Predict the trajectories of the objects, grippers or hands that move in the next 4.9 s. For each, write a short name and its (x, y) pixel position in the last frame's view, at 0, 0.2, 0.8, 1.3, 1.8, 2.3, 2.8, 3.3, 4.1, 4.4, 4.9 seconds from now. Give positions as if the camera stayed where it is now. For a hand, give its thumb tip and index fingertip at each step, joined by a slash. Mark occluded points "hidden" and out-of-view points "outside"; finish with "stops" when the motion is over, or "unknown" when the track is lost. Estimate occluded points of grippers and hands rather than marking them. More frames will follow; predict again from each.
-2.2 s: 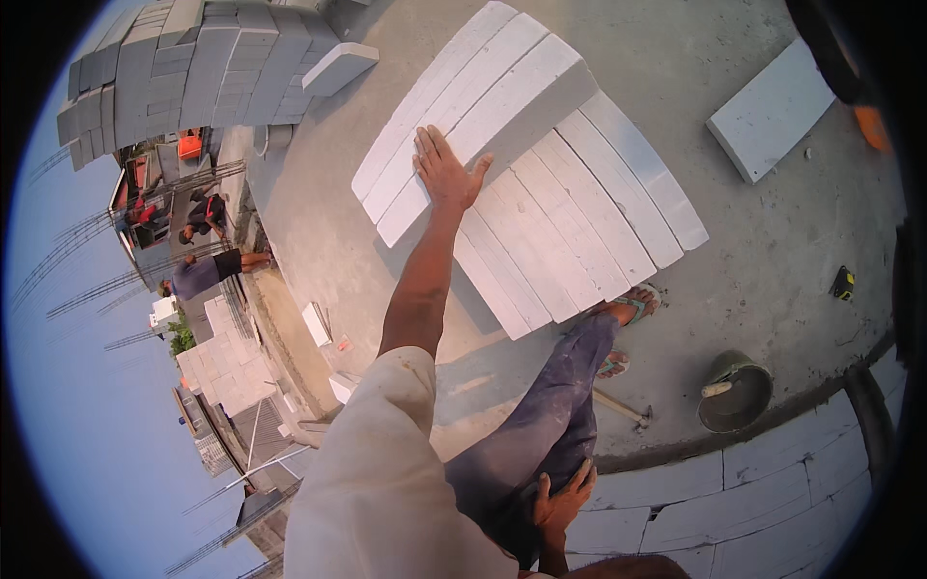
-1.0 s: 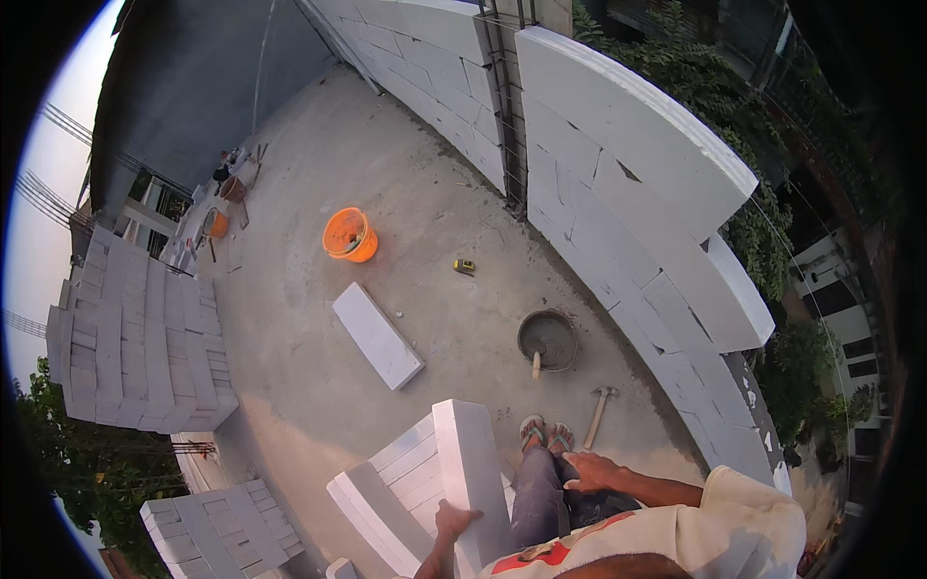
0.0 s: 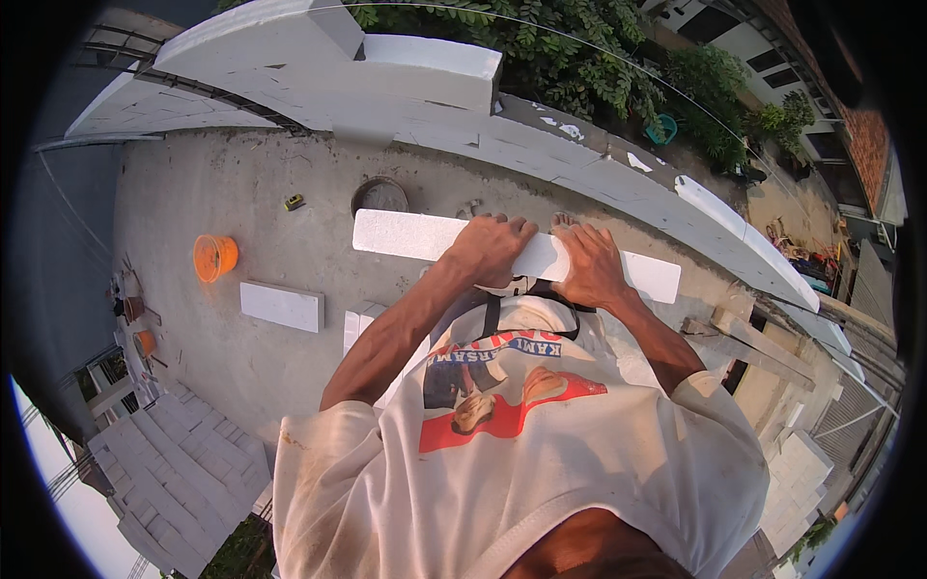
long white concrete block: (517, 255) (601, 207) (641, 139) (623, 134) (628, 139) (629, 141) (610, 129) (604, 123) stops
claw hammer with wooden handle: (469, 213) (469, 213) (469, 213) (469, 213) (469, 213) (469, 213) (469, 213) (469, 213) (477, 226) (476, 223) (555, 244)
left hand: (504, 267)/(526, 229) (603, 226)/(625, 199) (642, 143)/(656, 131) (620, 135)/(633, 121) (611, 133)/(633, 115) (612, 139)/(639, 111) (538, 247)/(507, 224) (482, 297)/(503, 301) (494, 246)/(483, 249) (497, 242)/(488, 247) (553, 270)/(539, 270)
right hand: (562, 275)/(559, 232) (642, 252)/(652, 204) (670, 175)/(674, 133) (650, 165)/(654, 124) (647, 163)/(652, 120) (647, 162)/(654, 119) (623, 161)/(626, 108) (569, 119)/(557, 69) (593, 306)/(602, 260) (593, 304)/(600, 258) (557, 240)/(544, 255)

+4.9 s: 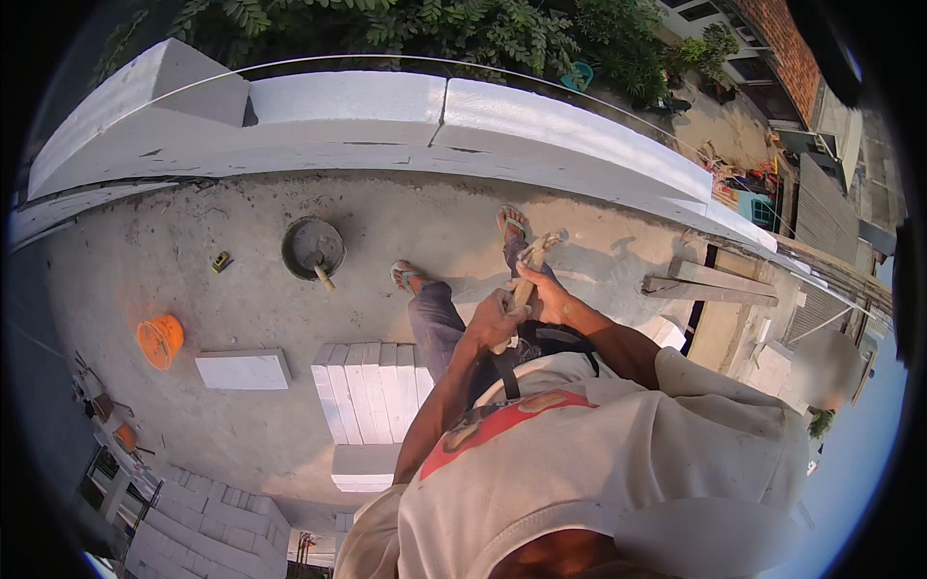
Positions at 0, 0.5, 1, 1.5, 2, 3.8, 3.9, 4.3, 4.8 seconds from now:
long white concrete block: (579, 138) (597, 153) (586, 155) (583, 156) (581, 157) (562, 131) stops
claw hammer with wooden handle: (524, 284) (647, 272) (683, 237) (692, 232) (695, 236) (663, 169) (662, 169) (664, 169) (676, 172)
left hand: (525, 309)/(509, 306) (582, 195)/(598, 150) (582, 178)/(609, 124) (579, 178)/(604, 125) (579, 180)/(603, 127) (475, 140)/(448, 103) (473, 144)/(449, 107) (458, 312)/(432, 312) (436, 352)/(433, 348)
right hand: (520, 268)/(508, 283) (629, 256)/(627, 263) (669, 229)/(668, 224) (675, 227)/(674, 220) (677, 228)/(676, 223) (664, 182)/(654, 167) (665, 181)/(655, 167) (678, 189)/(672, 162) (575, 255)/(578, 228)

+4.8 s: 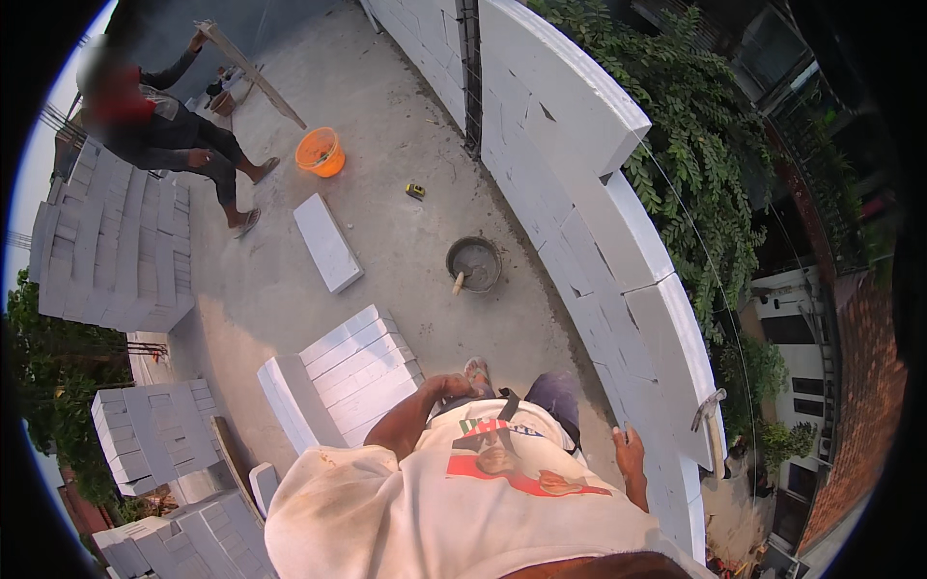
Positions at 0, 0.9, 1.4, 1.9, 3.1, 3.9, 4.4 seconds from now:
mason's trowel with wooden handle: (462, 275) (462, 275) (458, 271) (479, 274) (602, 227) (670, 300) (524, 241)
left hand: (480, 392)/(472, 392) (451, 368)/(421, 348) (427, 360)/(411, 354) (424, 358)/(410, 352) (379, 275)/(377, 273) (369, 283)/(367, 283) (390, 290)/(388, 285)
right hand: (614, 431)/(627, 423) (466, 310)/(476, 308) (451, 275)/(454, 290) (482, 292)/(486, 288) (585, 258)/(596, 257) (643, 317)/(658, 317) (503, 275)/(521, 265)

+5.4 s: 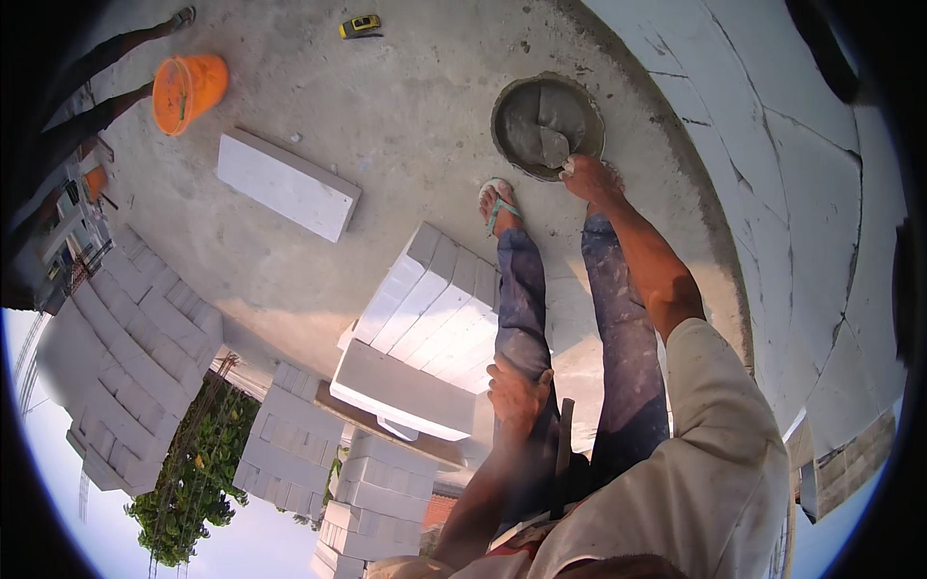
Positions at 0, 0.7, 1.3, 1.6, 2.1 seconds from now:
mason's trowel with wooden handle: (561, 158) (800, 409) (848, 421) (843, 386) (694, 334)
left hand: (547, 375)/(501, 362) (454, 327)/(430, 281) (463, 316)/(456, 283) (430, 347)/(433, 312) (500, 371)/(476, 332)
right hand: (562, 175)/(568, 163) (762, 455)/(757, 431) (820, 439)/(829, 432) (806, 393)/(827, 398) (670, 376)/(680, 356)

